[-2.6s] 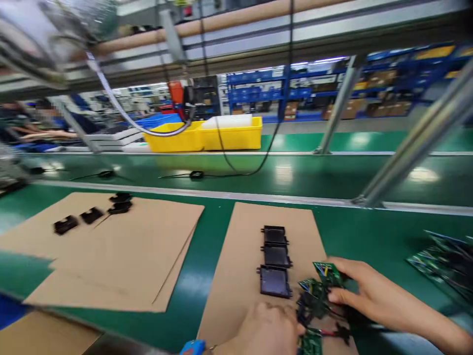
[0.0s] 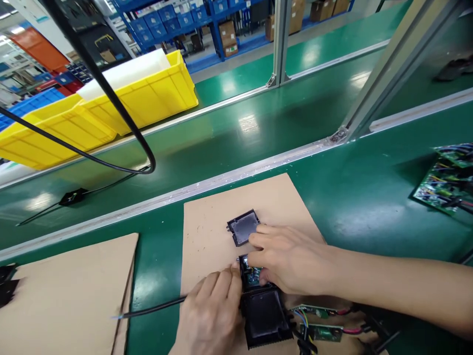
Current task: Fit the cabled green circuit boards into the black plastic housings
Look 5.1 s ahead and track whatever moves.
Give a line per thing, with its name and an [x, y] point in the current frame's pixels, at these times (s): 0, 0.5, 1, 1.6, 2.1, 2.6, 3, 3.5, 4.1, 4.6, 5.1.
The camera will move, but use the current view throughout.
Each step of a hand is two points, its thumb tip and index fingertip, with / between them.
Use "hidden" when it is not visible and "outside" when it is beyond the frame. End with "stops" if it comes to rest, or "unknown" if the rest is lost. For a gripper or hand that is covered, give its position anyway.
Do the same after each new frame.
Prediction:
black plastic housing: [254, 273] [253, 276] [258, 272] [257, 271] [251, 271] [253, 271] [253, 270] [254, 271] [254, 271] [257, 272] [236, 230]
cabled green circuit board: [254, 274] [254, 278] [257, 268] [258, 267] [250, 269] [251, 267] [251, 266] [252, 265] [254, 265] [257, 264] [233, 224]
left hand: [229, 285]/[241, 269] [226, 295]/[238, 271] [259, 317]/[276, 291] [256, 300]/[268, 276] [256, 300]/[264, 275] [252, 300]/[265, 286] [250, 300]/[265, 282] [252, 303]/[270, 279] [247, 306]/[268, 284] [249, 302]/[278, 280] [233, 232]/[229, 195]
right hand: [261, 274]/[261, 272] [244, 269]/[242, 258] [274, 306]/[264, 260] [278, 293]/[265, 257] [282, 262]/[279, 273] [275, 266]/[285, 271] [280, 265]/[290, 270] [285, 267]/[286, 273] [283, 269]/[287, 277] [288, 258]/[290, 269] [262, 205]/[258, 201]

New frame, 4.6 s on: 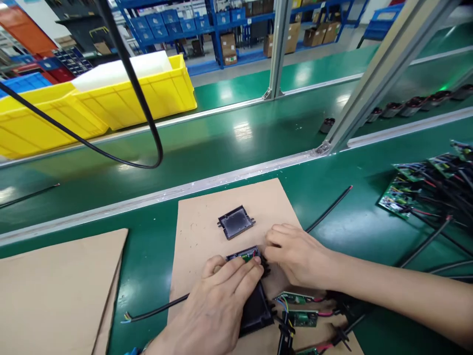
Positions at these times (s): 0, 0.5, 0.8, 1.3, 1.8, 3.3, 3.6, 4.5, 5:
black plastic housing: [248, 264] [230, 222] [206, 160] [19, 199] stops
black plastic housing: [236, 223] [236, 223] [236, 223] [258, 263] [242, 260] [250, 268] [251, 269] [255, 266] [253, 265]
cabled green circuit board: [248, 258] [226, 220] [176, 214] [18, 198] stops
cabled green circuit board: [296, 299] [296, 299] [296, 299] [276, 281] [246, 252] [249, 267] [250, 269] [253, 271] [254, 261]
left hand: [239, 293]/[266, 273] [227, 228]/[226, 194] [209, 179]/[209, 155] [280, 302]/[265, 242] [239, 263]/[248, 258] [235, 284]/[240, 259] [230, 276]/[231, 290] [217, 282]/[236, 263] [242, 294]/[265, 279]
right hand: [275, 255]/[277, 265] [255, 205]/[252, 202] [279, 158]/[269, 147] [298, 280]/[307, 294] [254, 268]/[240, 264] [261, 263]/[257, 267] [261, 261]/[258, 267] [239, 271]/[236, 247] [263, 288]/[257, 258]

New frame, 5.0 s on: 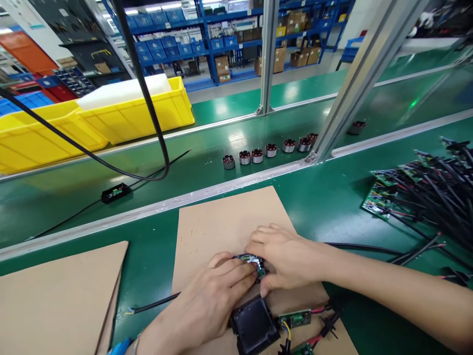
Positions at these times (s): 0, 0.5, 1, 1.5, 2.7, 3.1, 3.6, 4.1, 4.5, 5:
black plastic housing: [251, 268] [249, 266] [249, 266] [251, 267] [216, 236] [156, 141] [175, 159] [84, 211] stops
black plastic housing: [255, 324] [255, 324] [255, 324] [255, 324] [255, 324] [255, 324] [255, 324] [255, 324] [263, 319] [264, 323]
cabled green circuit board: [252, 264] [249, 265] [249, 265] [251, 265] [218, 236] [156, 141] [175, 158] [84, 210] stops
cabled green circuit board: [296, 319] [296, 319] [296, 319] [296, 319] [296, 319] [296, 319] [296, 319] [299, 312] [298, 303] [254, 305]
left hand: [241, 296]/[263, 281] [239, 290]/[257, 282] [239, 294]/[255, 288] [237, 297]/[254, 284] [207, 250]/[213, 222] [164, 158]/[160, 148] [132, 200]/[126, 196] [119, 216]/[115, 210] [261, 348]/[265, 299] [251, 308]/[246, 314]
right hand: [261, 290]/[254, 261] [267, 287]/[252, 254] [272, 264]/[267, 271] [278, 263]/[270, 270] [268, 225]/[263, 223] [268, 127]/[267, 116] [273, 249]/[258, 239] [307, 332]/[290, 317] [297, 310]/[297, 315] [277, 301]/[261, 294]

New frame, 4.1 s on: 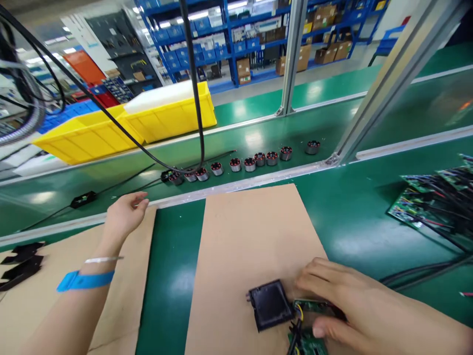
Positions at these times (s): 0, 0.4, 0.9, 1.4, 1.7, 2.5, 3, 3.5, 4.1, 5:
black plastic housing: [271, 304] [277, 301] [277, 303] [270, 303] [270, 305] [269, 304] [268, 300] [269, 300] [271, 297] [277, 295]
cabled green circuit board: [312, 307] [312, 298] [269, 293] [270, 303] [269, 305] [268, 306] [267, 303] [266, 298] [271, 293] [278, 294]
left hand: [156, 204]/[152, 199] [274, 327]/[279, 286] [266, 292]/[262, 297] [268, 332]/[259, 279] [259, 322]/[259, 283] [251, 307]/[248, 311] [234, 307]/[256, 295] [238, 317]/[250, 288] [240, 317]/[259, 292] [272, 319]/[281, 301]
right hand: [320, 323]/[303, 307] [310, 302]/[310, 307] [290, 290]/[276, 281] [282, 304]/[284, 306] [280, 304]/[269, 302] [281, 288]/[277, 302] [275, 287]/[276, 298] [259, 300]/[261, 283] [264, 312]/[268, 283] [322, 287]/[310, 286]

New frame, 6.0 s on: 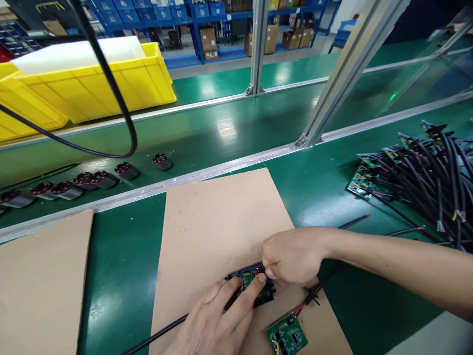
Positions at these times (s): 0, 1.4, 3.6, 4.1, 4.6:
black plastic housing: [252, 286] [229, 257] hidden hidden outside
cabled green circuit board: [252, 285] [232, 258] hidden hidden hidden
left hand: [233, 307]/[257, 292] [217, 277]/[215, 239] outside unknown
right hand: [276, 272]/[294, 288] [264, 248]/[255, 243] unknown

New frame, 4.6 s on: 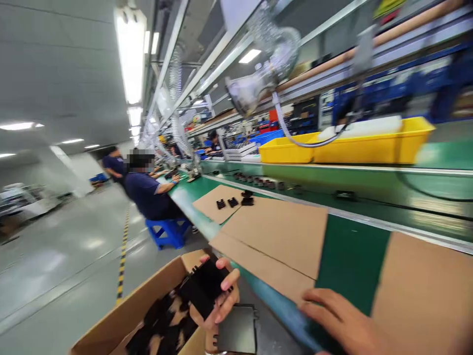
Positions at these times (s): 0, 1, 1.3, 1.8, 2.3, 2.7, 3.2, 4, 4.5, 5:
black plastic housing: [203, 291] outside outside outside outside outside outside outside outside outside
black plastic housing: [207, 285] [450, 280] outside outside outside stops
black plastic housing: [211, 277] [412, 256] outside outside outside stops
left hand: [197, 276]/[207, 259] [437, 263]/[441, 260] outside outside unknown

